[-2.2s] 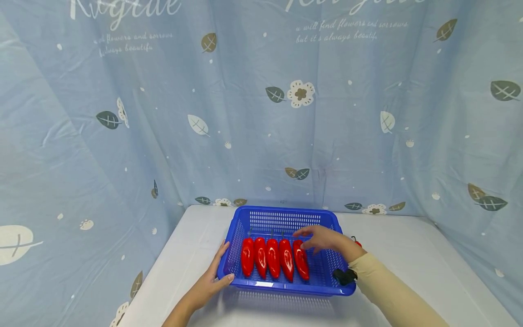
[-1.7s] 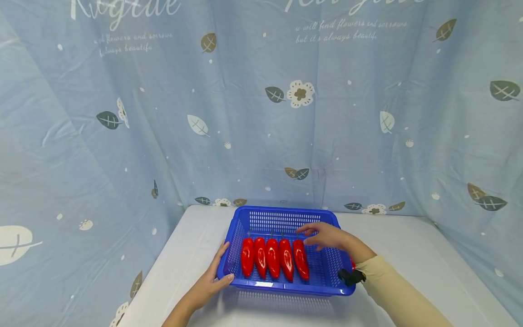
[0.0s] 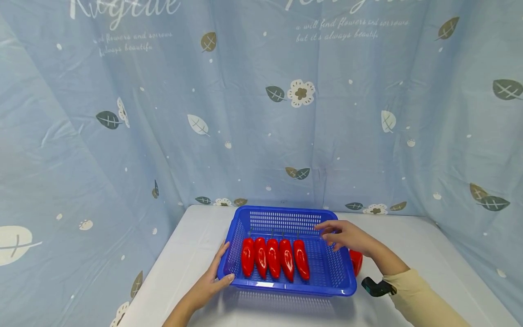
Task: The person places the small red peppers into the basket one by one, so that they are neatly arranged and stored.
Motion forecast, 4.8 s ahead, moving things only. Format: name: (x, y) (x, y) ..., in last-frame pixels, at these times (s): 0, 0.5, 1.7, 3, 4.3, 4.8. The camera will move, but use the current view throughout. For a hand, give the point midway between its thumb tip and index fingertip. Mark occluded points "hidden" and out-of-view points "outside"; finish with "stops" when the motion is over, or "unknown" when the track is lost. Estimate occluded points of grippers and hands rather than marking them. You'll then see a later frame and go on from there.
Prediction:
small red pepper: (355, 259) (355, 259) (356, 258) (373, 268) stops
right hand: (318, 236) (331, 234) (356, 248) (370, 261) stops

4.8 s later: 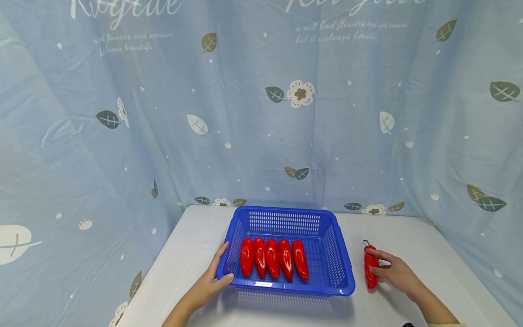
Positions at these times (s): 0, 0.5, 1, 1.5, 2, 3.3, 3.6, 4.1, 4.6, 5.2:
small red pepper: (371, 267) (372, 266) (368, 265) (367, 263) (362, 260) (337, 254) (333, 253) (323, 249) (317, 244) (313, 240)
right hand: (369, 263) (370, 263) (367, 261) (366, 258) (362, 255) (334, 249) (329, 248) (319, 245) (313, 239) (308, 237)

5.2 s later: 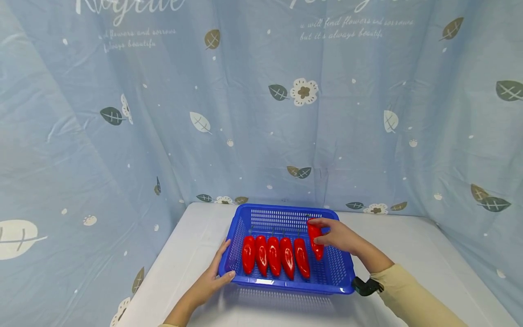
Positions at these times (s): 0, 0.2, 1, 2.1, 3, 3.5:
small red pepper: (315, 239) (315, 241) (314, 248) (315, 256) (313, 261) (313, 261)
right hand: (310, 236) (309, 238) (308, 247) (309, 256) stops

